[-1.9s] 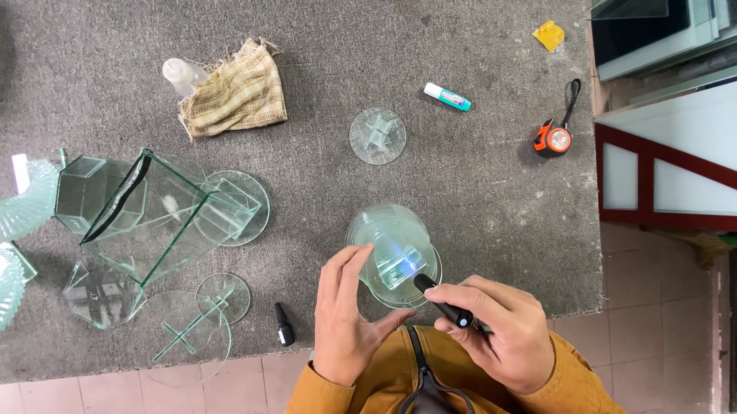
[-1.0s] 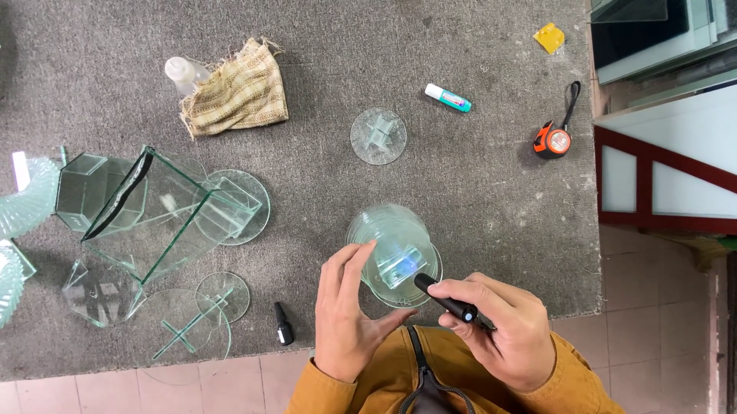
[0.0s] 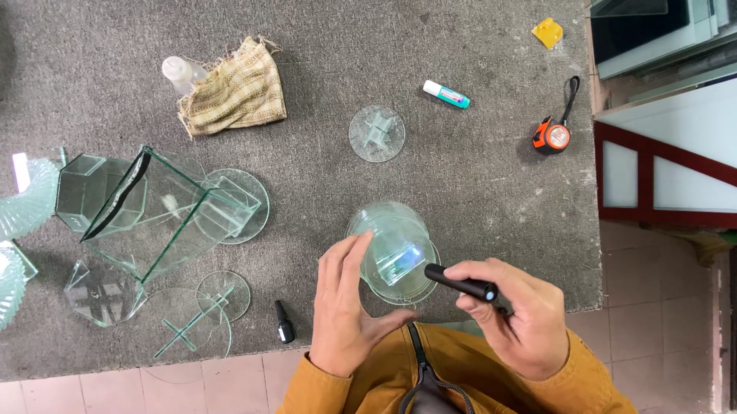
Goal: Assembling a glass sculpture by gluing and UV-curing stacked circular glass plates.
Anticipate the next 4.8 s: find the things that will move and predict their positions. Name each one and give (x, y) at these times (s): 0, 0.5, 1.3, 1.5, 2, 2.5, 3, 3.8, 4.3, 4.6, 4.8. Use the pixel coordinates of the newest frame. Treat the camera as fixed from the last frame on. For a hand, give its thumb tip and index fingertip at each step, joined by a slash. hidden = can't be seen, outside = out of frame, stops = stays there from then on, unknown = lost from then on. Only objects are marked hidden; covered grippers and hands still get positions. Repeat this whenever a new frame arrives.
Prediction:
black UV flashlight: (461, 283) (520, 253) (518, 252) (508, 257) (454, 285) stops
left hand: (417, 309)/(368, 233) (429, 303)/(380, 228) (427, 298)/(383, 233) stops
right hand: (463, 300)/(452, 274) (528, 260)/(516, 241) (525, 259)/(513, 243) (515, 264)/(503, 249) (459, 300)/(445, 278) (452, 304)/(440, 279) stops

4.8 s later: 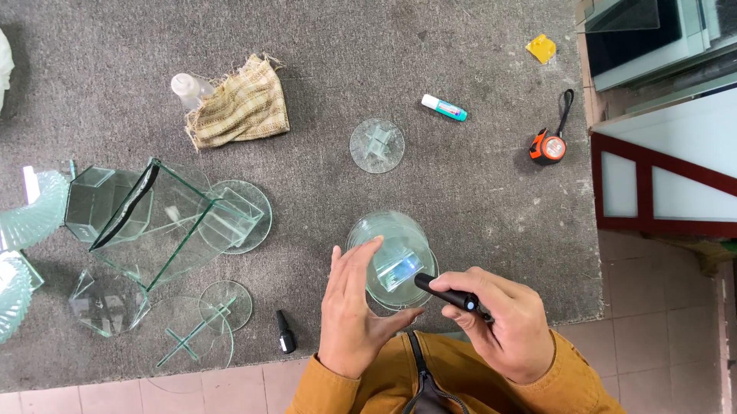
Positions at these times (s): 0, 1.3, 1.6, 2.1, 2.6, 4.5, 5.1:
black UV flashlight: (446, 291) (558, 256) (540, 246) (495, 226) (503, 218) (522, 222) (597, 303)
stack of circular glass plates: (393, 259) (408, 256) stops
left hand: (423, 308)/(380, 243) (406, 316)/(341, 247) (376, 314)/(314, 260) (355, 315)/(335, 287) (375, 330)/(336, 300) unknown
right hand: (449, 308)/(437, 287) (563, 262)/(553, 246) (550, 240)/(536, 235) (496, 225)/(504, 208) (503, 225)/(513, 195) (541, 236)/(525, 219) (612, 290)/(592, 294)

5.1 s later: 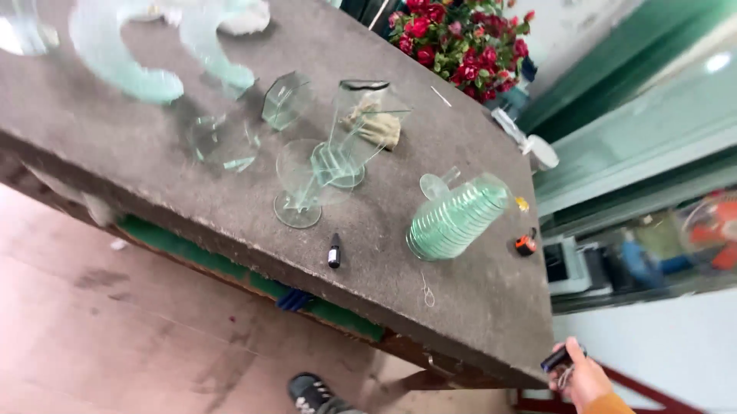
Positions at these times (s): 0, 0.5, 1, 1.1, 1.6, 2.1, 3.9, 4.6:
black UV flashlight: (560, 358) outside outside (506, 401) (512, 396) (509, 360) (483, 304) (513, 319)
stack of circular glass plates: (457, 220) (457, 220) (457, 220) (457, 220) (457, 220) (441, 215) (305, 257) (486, 235)
right hand: (572, 340)/(555, 350) outside (516, 401)/(500, 405) (519, 391)/(504, 394) (525, 387)/(510, 387) (522, 353)/(509, 354) (486, 296)/(477, 298) (521, 311)/(509, 313)

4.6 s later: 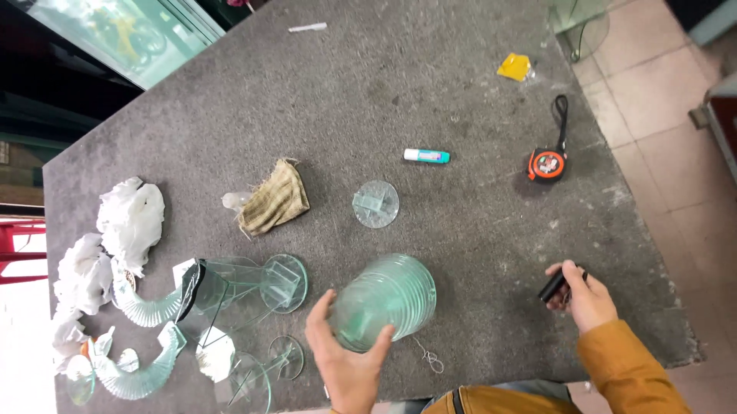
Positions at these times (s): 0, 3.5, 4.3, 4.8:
black UV flashlight: (557, 284) (409, 277) (489, 257) (483, 261)
left hand: (389, 326)/(328, 293) (414, 334)/(412, 327) (421, 363)/(416, 351) (445, 390)/(417, 355)
right hand: (569, 261)/(549, 276) (411, 282)/(404, 274) (482, 243)/(482, 258) (474, 245)/(479, 266)

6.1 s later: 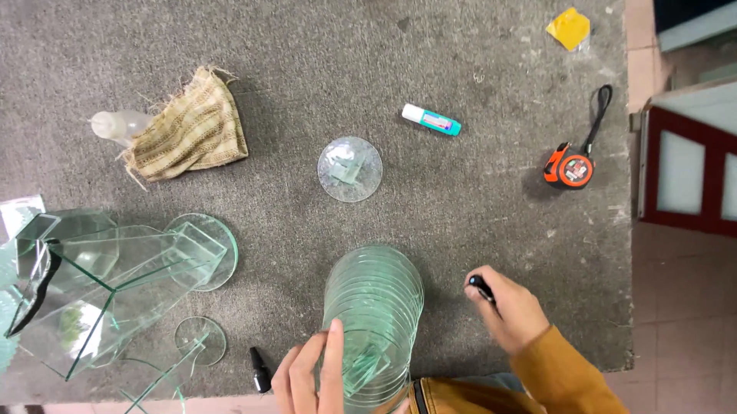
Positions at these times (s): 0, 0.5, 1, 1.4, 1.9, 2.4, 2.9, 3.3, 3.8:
black UV flashlight: (484, 290) (497, 275) stops
stack of circular glass plates: (371, 320) (394, 313) (395, 307) (395, 306) (393, 313) (355, 321) (355, 321) (427, 297) (401, 295)
left hand: (369, 363)/(337, 324) (419, 366)/(352, 320) (416, 352)/(349, 320) (416, 352)/(347, 319) (417, 351)/(347, 317) (328, 385)/(321, 338) (415, 369)/(376, 287) (419, 322)/(366, 264) (390, 273)/(369, 241)
right hand: (471, 290)/(471, 289) (391, 382)/(368, 304) (389, 364)/(362, 315) (389, 359)/(361, 316) (388, 363)/(357, 315) outside/(404, 299) (423, 391)/(440, 280) (525, 359)/(550, 256) (531, 358)/(555, 250)

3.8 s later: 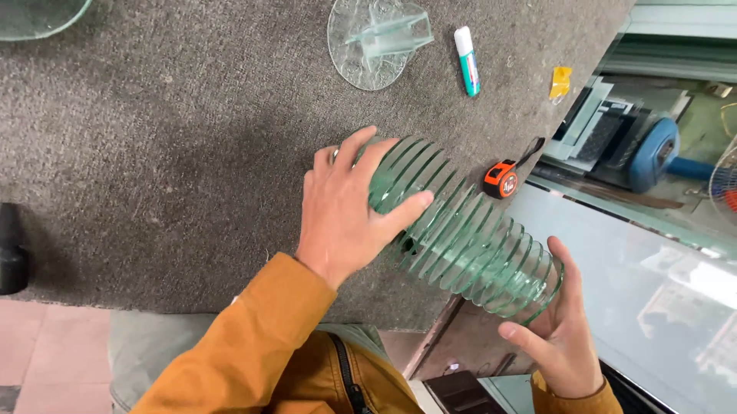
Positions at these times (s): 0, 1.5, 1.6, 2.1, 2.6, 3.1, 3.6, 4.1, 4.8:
stack of circular glass plates: (458, 230) (453, 228) (453, 228) (421, 228) (424, 222) (449, 219) (449, 219) (449, 219) (475, 202)
left hand: (426, 198)/(397, 146) (451, 325)/(478, 238) (479, 336)/(508, 240) (486, 306)/(516, 216) (507, 333)/(510, 209) (459, 309)/(437, 188) (363, 305)/(320, 237) (473, 301)/(453, 189) (527, 232)/(549, 164)
right hand: (505, 321)/(552, 242) (456, 308)/(553, 216) (444, 307)/(535, 210) (423, 287)/(495, 186) (415, 292)/(490, 180) (454, 231)/(455, 212) (425, 213)/(414, 233) (420, 221)/(415, 233) (506, 251)/(585, 153)

